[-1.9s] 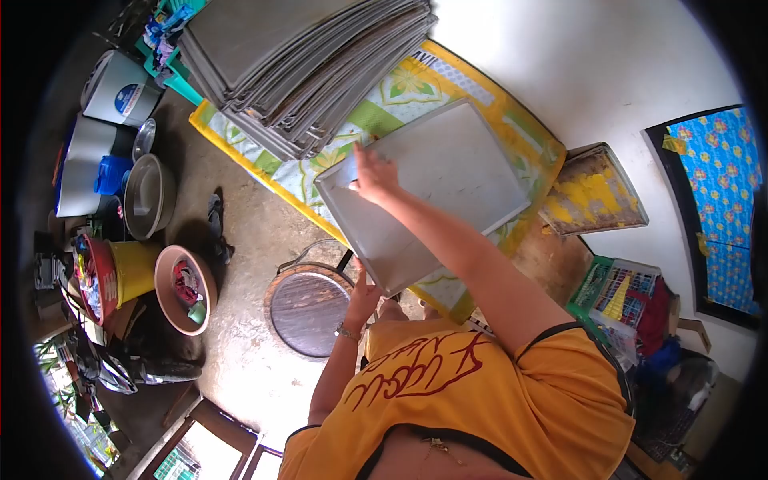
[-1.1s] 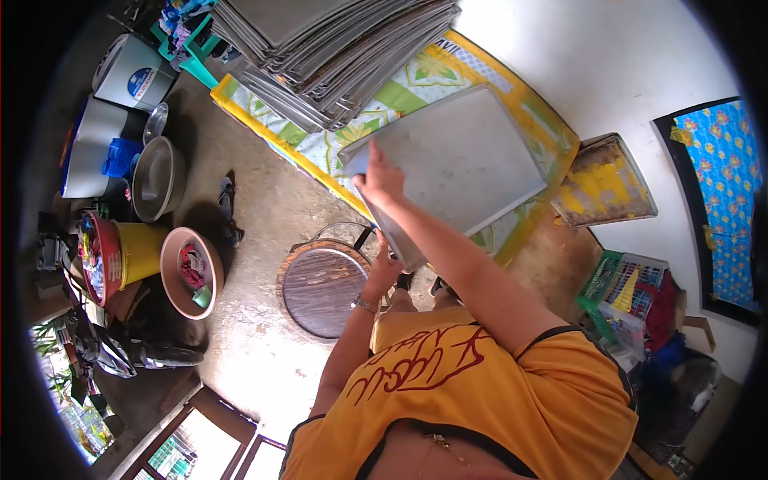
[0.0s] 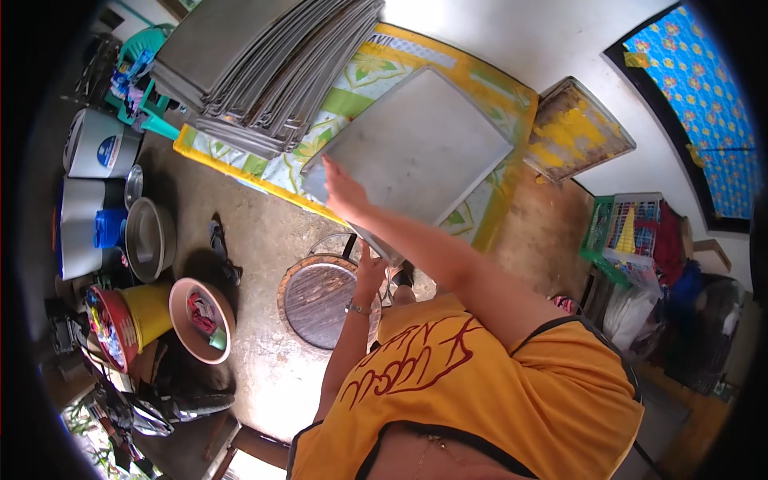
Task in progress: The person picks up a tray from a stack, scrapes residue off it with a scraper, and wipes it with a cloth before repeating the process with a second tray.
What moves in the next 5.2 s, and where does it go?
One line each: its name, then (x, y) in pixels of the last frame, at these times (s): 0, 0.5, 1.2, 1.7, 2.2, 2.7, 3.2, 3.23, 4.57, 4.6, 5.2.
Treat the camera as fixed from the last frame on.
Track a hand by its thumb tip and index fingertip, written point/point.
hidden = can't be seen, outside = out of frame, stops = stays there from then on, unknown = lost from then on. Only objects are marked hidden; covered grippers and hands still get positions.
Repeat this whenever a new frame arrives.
gray metal baking tray: (410, 157) (410, 160) (423, 157) (423, 157) (423, 157) (423, 157) (406, 159) (406, 159) (424, 168) stops
pink patterned cloth: hidden (560, 309) (560, 309) (564, 307) (549, 281) (548, 191) (451, 195) (440, 200) (489, 131) (487, 123) (370, 156)
left hand: (386, 260)/(359, 238) (385, 253)/(378, 236) (470, 236)/(459, 208) (533, 252)/(539, 231) (548, 277)/(553, 263) (437, 241)/(422, 221) (379, 248)/(363, 230) (379, 249)/(363, 231) (397, 258)/(370, 238) (398, 258)/(370, 238) (380, 249)/(359, 235)
right hand: (331, 188)/(326, 157) (310, 190)/(332, 155) (563, 255)/(571, 256) (552, 296)/(565, 298) (549, 269)/(551, 265) (539, 181)/(539, 167) (405, 210)/(421, 175) (399, 215)/(413, 181) (489, 121)/(500, 109) (487, 114)/(497, 101) (363, 147)/(362, 142)

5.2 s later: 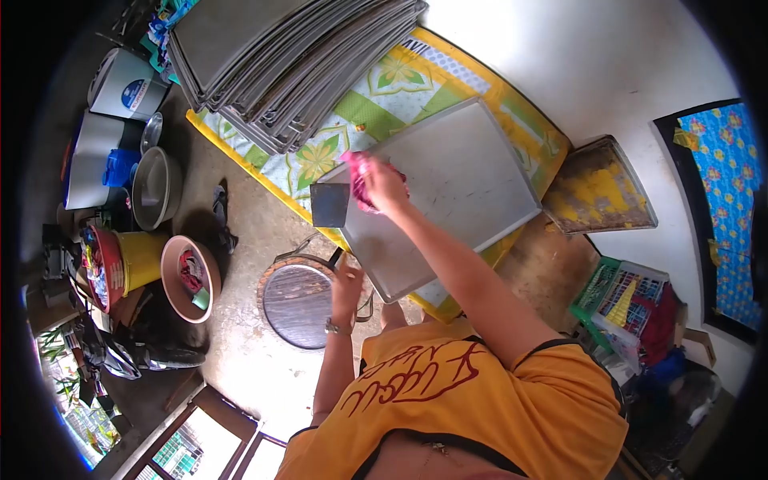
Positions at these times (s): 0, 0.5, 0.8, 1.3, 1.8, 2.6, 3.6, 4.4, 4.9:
dark square scraper: (329, 205) (331, 199) (356, 161) (374, 115) stops
pink patterned cloth: (367, 181) (461, 150) (469, 148) (471, 152) (398, 149) (322, 201) (501, 214) (358, 296) (502, 226)
left hand: (361, 272)/(344, 252) (347, 211)/(302, 184) (370, 176)/(334, 141) (369, 192)/(342, 168) (385, 287)/(356, 260) (383, 287)/(357, 259) (359, 281)/(368, 271) (326, 268)/(351, 263) (373, 274)/(340, 248)
right hand: (363, 168)/(366, 161) (461, 148)/(464, 134) (463, 149)/(466, 135) (466, 152)/(468, 137) (396, 158)/(397, 139) (325, 192)/(327, 195) (505, 203)/(514, 190) (370, 283)/(363, 263) (499, 231)/(503, 208)

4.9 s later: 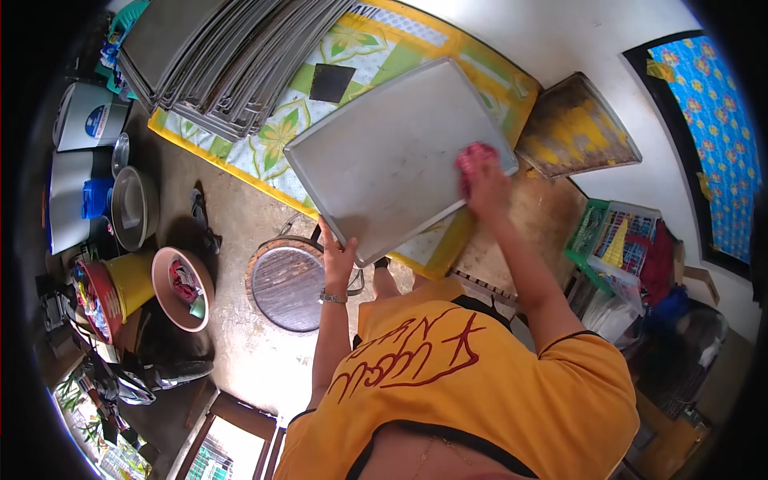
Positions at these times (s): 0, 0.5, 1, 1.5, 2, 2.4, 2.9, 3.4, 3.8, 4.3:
pink patterned cloth: (476, 169) (485, 177) (499, 174) (469, 112) (309, 150) (386, 121) (314, 204) (321, 222) (292, 171) (387, 247)
left hand: (353, 241)/(316, 221) (352, 239)/(317, 215) (352, 240)/(319, 215) (351, 241)/(316, 215) (352, 238)/(316, 215) (337, 244)/(337, 240) (312, 259)/(343, 250) (360, 261)/(362, 255) (337, 258)/(348, 253) (338, 255)/(331, 249)
right hand: (476, 177)/(477, 153) (476, 186)/(466, 168) (486, 175)/(494, 156) (452, 105)/(457, 87) (294, 167)/(288, 154) (386, 100)/(394, 94) (320, 190)/(325, 189) (319, 233)/(307, 215) (287, 182)/(277, 165) (400, 262)/(380, 247)

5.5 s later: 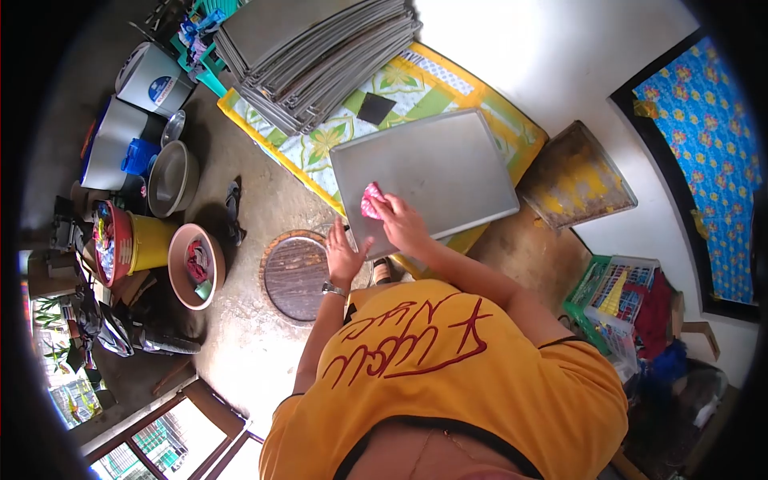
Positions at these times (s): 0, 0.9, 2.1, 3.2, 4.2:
gray metal baking tray: (424, 180) (416, 174) (413, 139) (412, 118) (427, 124)
pink patterned cloth: (376, 203) (477, 140) (525, 159) (403, 194) (347, 228)
left hand: (372, 240)/(337, 219) (403, 252)/(380, 221) (323, 171)/(342, 156) (357, 118)/(347, 121) (371, 112)/(354, 123)
right hand: (387, 222)/(374, 201) (478, 128)/(484, 117) (551, 151)/(542, 142) (424, 177)/(420, 177) (336, 223)/(330, 217)

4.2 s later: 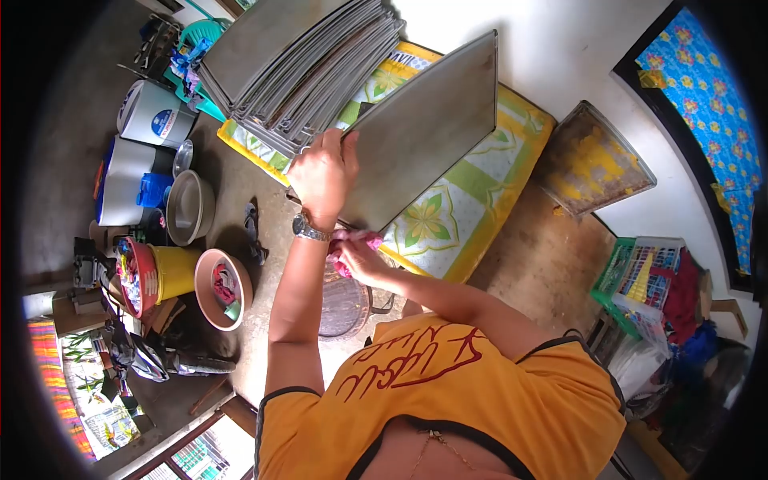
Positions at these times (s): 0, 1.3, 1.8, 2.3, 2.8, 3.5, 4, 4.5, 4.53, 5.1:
gray metal baking tray: (414, 136) (417, 147) (430, 131) (432, 135) (430, 143) (436, 136) (432, 139) (439, 131) (439, 131) (448, 140)
pink patterned cloth: (355, 248) (466, 84) (487, 127) (408, 217) (490, 148) (417, 182) (497, 81) (488, 118) (487, 125) (353, 291)
left hand: (353, 134)/(338, 147) (361, 136)/(351, 149) (365, 142)/(356, 151) (367, 141)/(358, 153) (369, 136)/(354, 148) (364, 135)/(355, 141) (371, 143)/(361, 151) (371, 142)/(361, 147) (371, 142)/(361, 147) (381, 144)/(369, 155)
right hand: (344, 244)/(336, 240) (455, 88)/(465, 70) (500, 112)/(505, 105) (413, 198)/(407, 202) (503, 135)/(492, 129) (433, 176)/(430, 169) (506, 65)/(516, 65) (501, 104)/(506, 101) (499, 109)/(503, 107) (336, 256)/(332, 254)

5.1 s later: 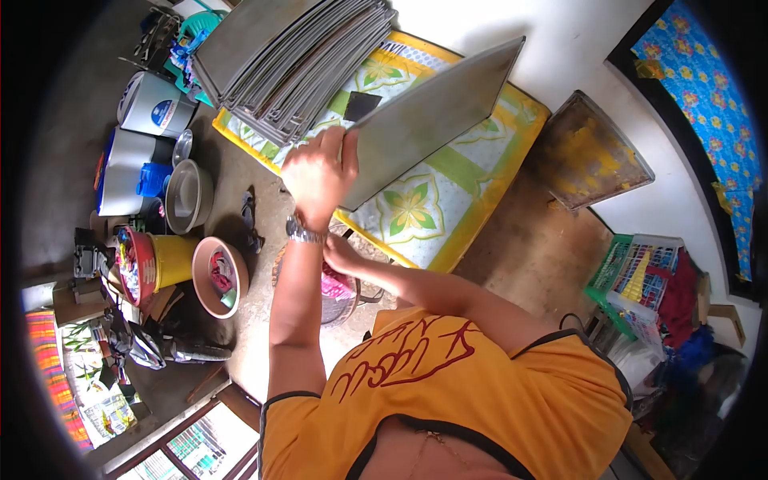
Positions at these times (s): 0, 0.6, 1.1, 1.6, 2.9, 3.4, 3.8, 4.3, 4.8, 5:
gray metal baking tray: (420, 126) (389, 115) (392, 118) (393, 112) (400, 125) (397, 128) (377, 139) (371, 129) (378, 128) (361, 134)
pink patterned cloth: (336, 278) (354, 190) (364, 88) (387, 79) (479, 114) (359, 219) (433, 123) (300, 114) (239, 176) (273, 200)
left hand: (352, 131)/(340, 142) (327, 110)/(311, 114) (330, 121)/(314, 130) (331, 119)/(317, 125) (337, 129)/(321, 144) (337, 120)/(319, 131) (329, 134)/(312, 140) (300, 136)/(267, 85) (409, 100)/(410, 95) (396, 93)/(397, 92)
right hand: (321, 243)/(317, 241) (350, 186)/(348, 178) (338, 124)/(332, 112) (332, 103)/(339, 96) (493, 110)/(493, 111) (372, 202)/(384, 203) (449, 132)/(467, 115) (296, 152)/(293, 123) (263, 195)/(242, 183) (292, 207)/(272, 201)

